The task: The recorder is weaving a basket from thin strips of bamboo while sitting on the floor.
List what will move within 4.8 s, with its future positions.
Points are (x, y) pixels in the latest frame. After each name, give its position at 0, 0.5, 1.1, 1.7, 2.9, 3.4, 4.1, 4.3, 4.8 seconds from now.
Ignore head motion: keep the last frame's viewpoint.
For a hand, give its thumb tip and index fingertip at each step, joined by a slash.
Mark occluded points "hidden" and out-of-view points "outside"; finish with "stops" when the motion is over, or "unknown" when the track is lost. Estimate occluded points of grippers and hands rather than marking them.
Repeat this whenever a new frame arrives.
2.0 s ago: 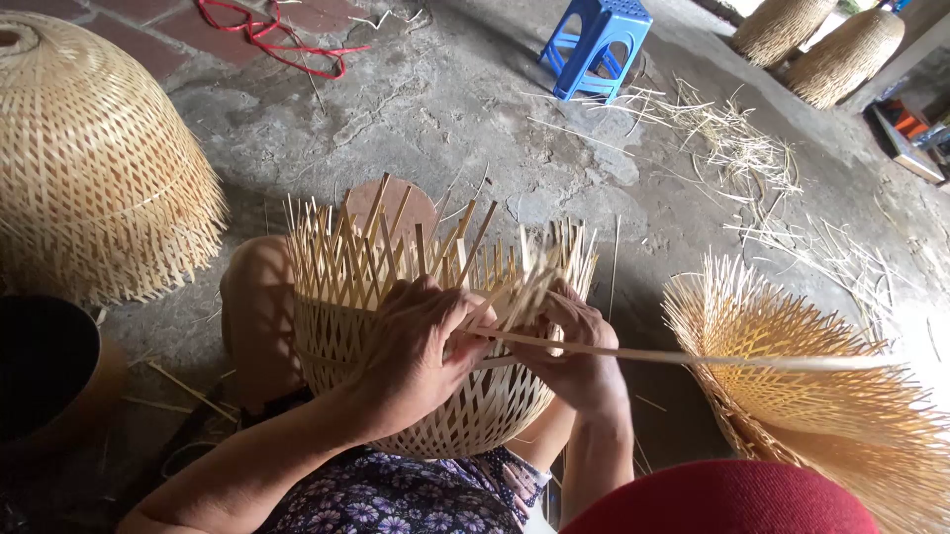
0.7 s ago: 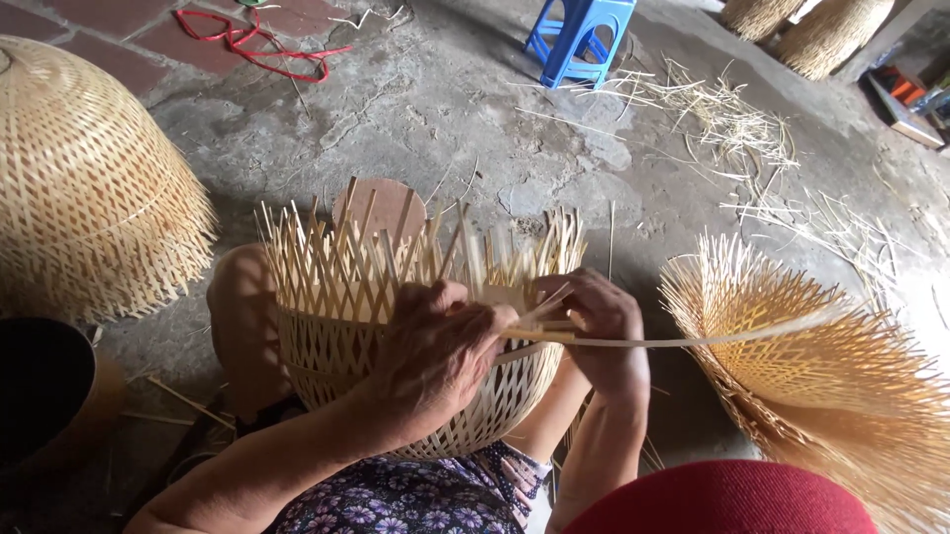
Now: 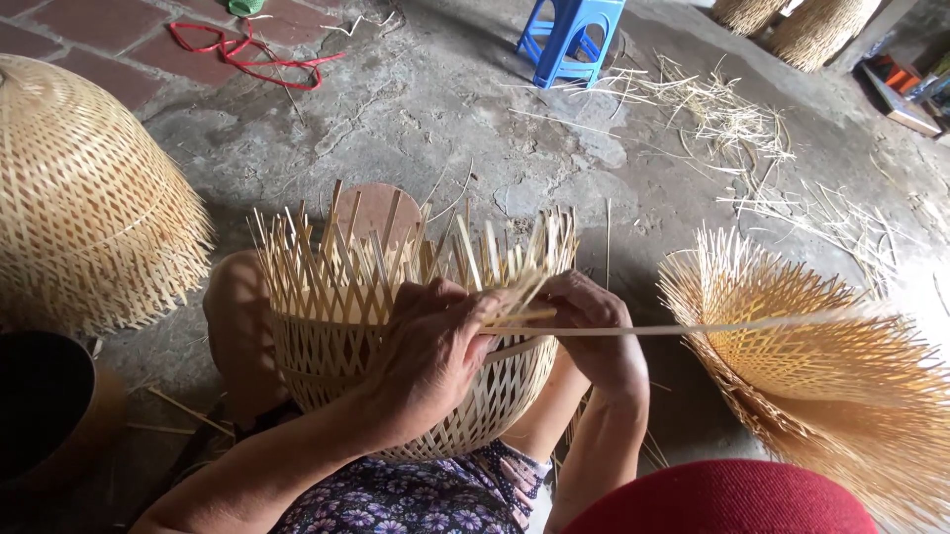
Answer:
long thin bamboo strip: (675, 329) (649, 336) (648, 327) (655, 324) (642, 321) (648, 319) (678, 357) (661, 388) (667, 356)
left hand: (494, 335)/(499, 303) (492, 344)/(507, 297) (488, 345)/(501, 285) (488, 346)/(503, 286) (476, 342)/(494, 309) (477, 344)/(494, 314) (478, 348)/(492, 304) (495, 354)/(494, 267) (473, 359)/(462, 289)
right hand: (539, 310)/(534, 297) (526, 317)/(530, 308) (546, 320)/(550, 303) (529, 315)/(527, 298) (517, 343)/(528, 330) (509, 324)/(529, 318) (502, 342)/(504, 316) (505, 340)/(509, 323) (538, 359)/(541, 353)

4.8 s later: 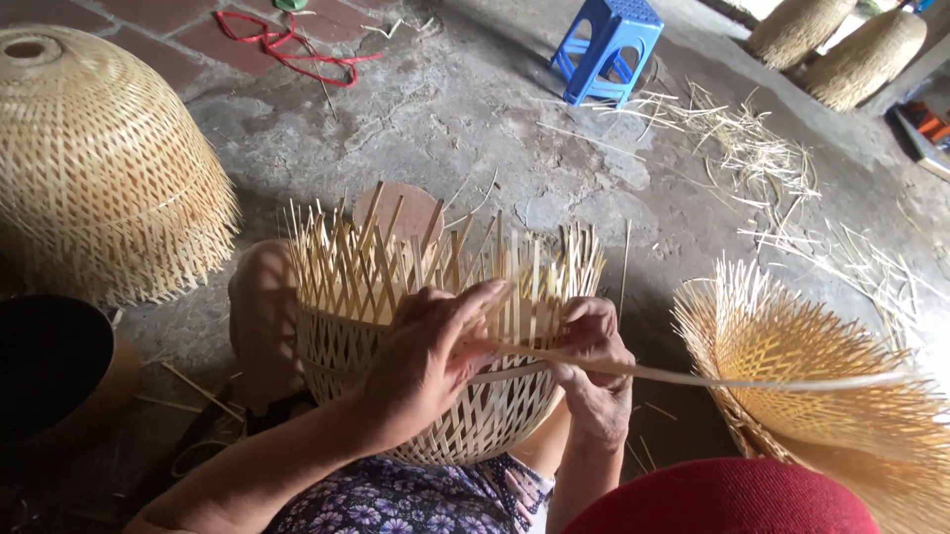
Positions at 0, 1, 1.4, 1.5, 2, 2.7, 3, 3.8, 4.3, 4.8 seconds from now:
long thin bamboo strip: (690, 380) (674, 337) (638, 341) (633, 332) (621, 335) (582, 319) (592, 323) (625, 337) (618, 340) (610, 349)
left hand: (491, 362)/(491, 291) (487, 363)/(492, 289) (491, 374)/(499, 290) (488, 371)/(494, 291) (491, 368)/(496, 290) (494, 371)/(496, 297) (495, 370)/(499, 293) (490, 350)/(486, 300) (485, 348)/(487, 326) (472, 353)/(456, 339)
right hand: (557, 369)/(561, 363) (576, 326)/(596, 299) (535, 328)/(539, 307) (532, 321)/(536, 302) (520, 325)/(528, 319) (523, 332)/(532, 320) (522, 319)/(525, 312) (506, 328)/(504, 312) (487, 333)/(497, 319) (489, 329)/(494, 313)

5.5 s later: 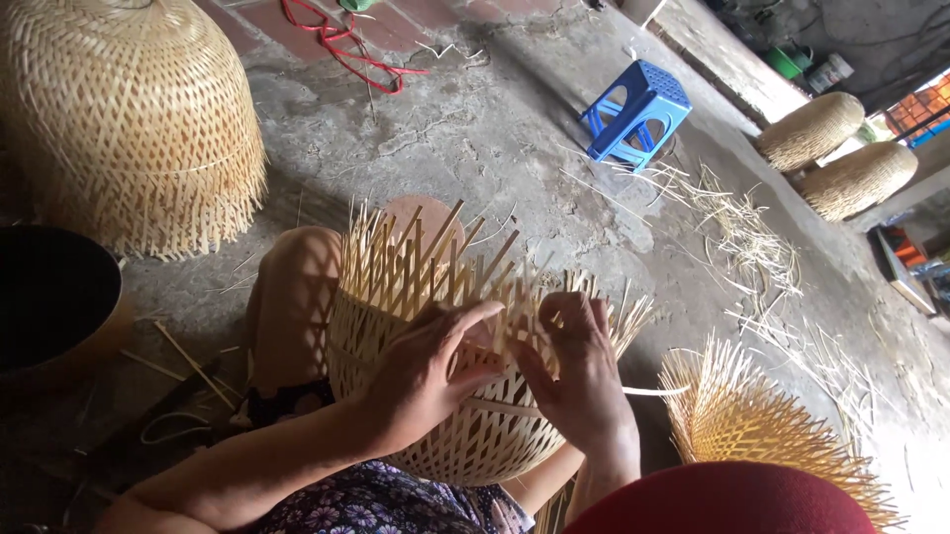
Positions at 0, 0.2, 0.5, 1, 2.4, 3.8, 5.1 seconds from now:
long thin bamboo strip: (631, 392) (630, 386) (637, 384) (602, 371) (623, 380) (618, 416) (629, 409)
left hand: (499, 377)/(493, 305) (493, 384)/(488, 323) (500, 379)/(509, 340) (335, 273)/(341, 251) (476, 407)/(471, 329) (477, 410)/(475, 352) (482, 407)/(480, 335)
right hand: (513, 348)/(521, 334) (512, 338)/(519, 322) (513, 337)/(553, 293) (634, 377)/(633, 360) (624, 387)/(649, 369) (511, 364)/(528, 345) (508, 359)/(514, 347)

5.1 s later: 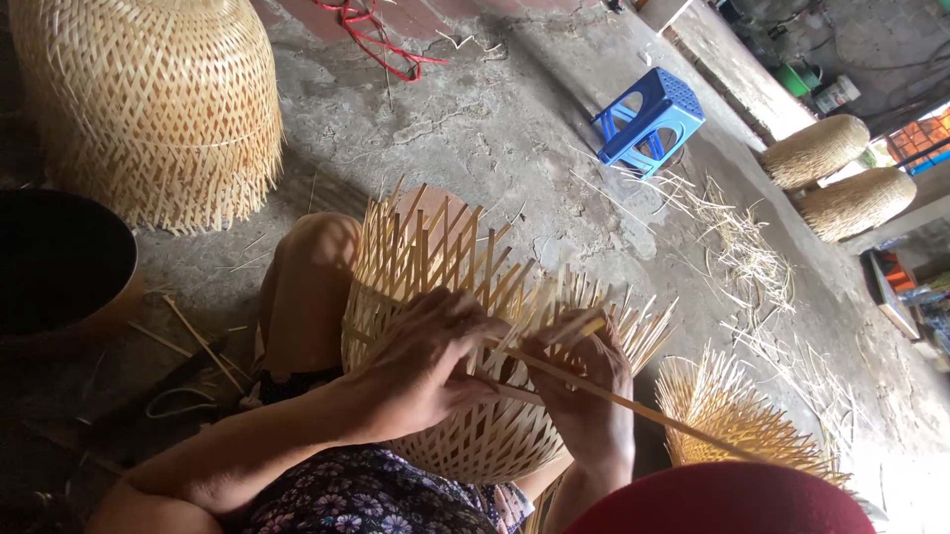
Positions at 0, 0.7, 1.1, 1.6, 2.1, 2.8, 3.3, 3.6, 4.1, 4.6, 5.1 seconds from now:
long thin bamboo strip: (646, 412) (624, 421) (687, 427) (560, 365) (658, 383) (734, 419) (727, 437) (731, 435) (721, 442) (713, 426) (705, 433)
left hand: (496, 400)/(503, 328) (493, 401)/(499, 341) (495, 401)/(499, 341) (483, 400)/(501, 313) (520, 398)/(544, 335) (535, 363)/(548, 323) (545, 379)/(551, 335) (533, 379)/(538, 346) (521, 378)/(529, 341) (540, 370)/(534, 350) (534, 381)/(546, 322)
right hand: (524, 354)/(531, 342) (533, 354)/(530, 340) (589, 393)/(583, 377) (578, 366)/(593, 377) (648, 419)/(638, 422) (564, 362)/(604, 320) (546, 376)/(560, 345) (551, 388)/(571, 360) (539, 387)/(551, 365) (556, 382)/(565, 365) (572, 390)/(579, 376)

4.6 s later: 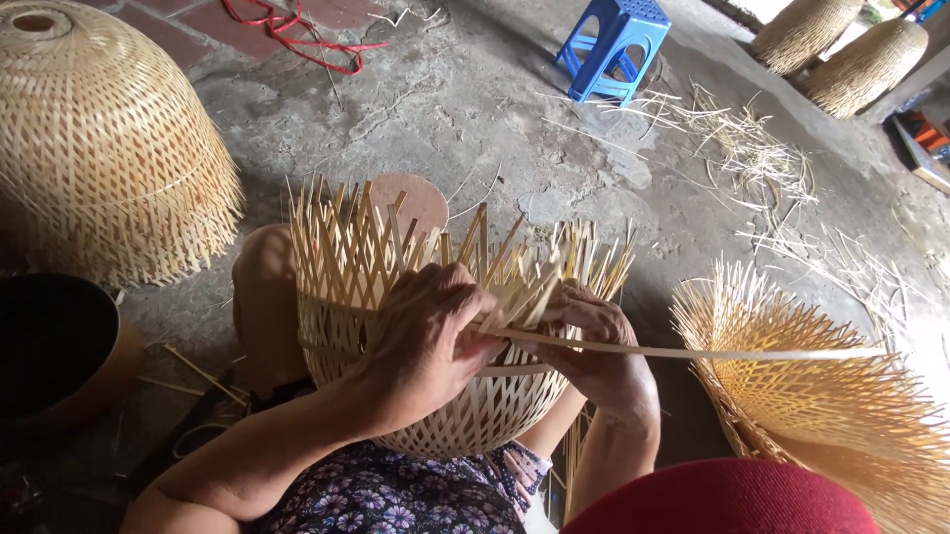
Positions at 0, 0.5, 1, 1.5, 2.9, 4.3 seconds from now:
long thin bamboo strip: (683, 353) (681, 362) (666, 359) (697, 355) (521, 334) (680, 373)
left hand: (501, 338)/(484, 321) (502, 350)/(495, 290) (511, 343)/(506, 319) (511, 358)/(505, 325) (469, 375)/(463, 312) (520, 346)/(530, 331)
right hand: (521, 347)/(525, 327) (541, 350)/(543, 335) (542, 342)/(550, 328) (529, 337)/(536, 302) (560, 329)/(565, 331) (543, 347)/(568, 298)

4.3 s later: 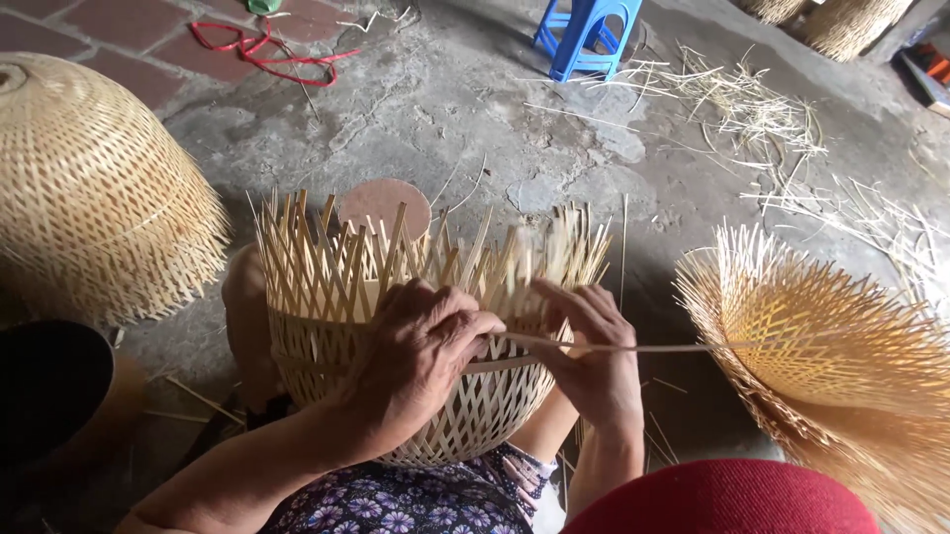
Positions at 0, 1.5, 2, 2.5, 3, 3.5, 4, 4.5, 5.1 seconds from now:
half-woven bamboo basket: (423, 338) (416, 338) (415, 337) (417, 338) (416, 338) (419, 342) (426, 343) (411, 361) (425, 345)
long thin bamboo strip: (653, 349) (633, 357) (630, 357) (669, 336) (640, 363) (603, 317) (503, 325) (489, 357) (491, 342)
left hand: (488, 341)/(492, 325) (498, 349)/(482, 337) (502, 338)/(493, 322) (508, 360)/(500, 324) (502, 359)/(491, 318) (505, 355)/(500, 304) (416, 325)/(399, 288) (223, 303)/(233, 263) (257, 286)/(247, 274)
right hand: (517, 338)/(535, 286) (528, 338)/(530, 333) (534, 331)/(541, 275) (554, 337)/(558, 318) (524, 333)/(525, 328) (569, 324)/(584, 309) (549, 316)/(560, 316) (539, 340)/(559, 347) (538, 333)/(557, 341)

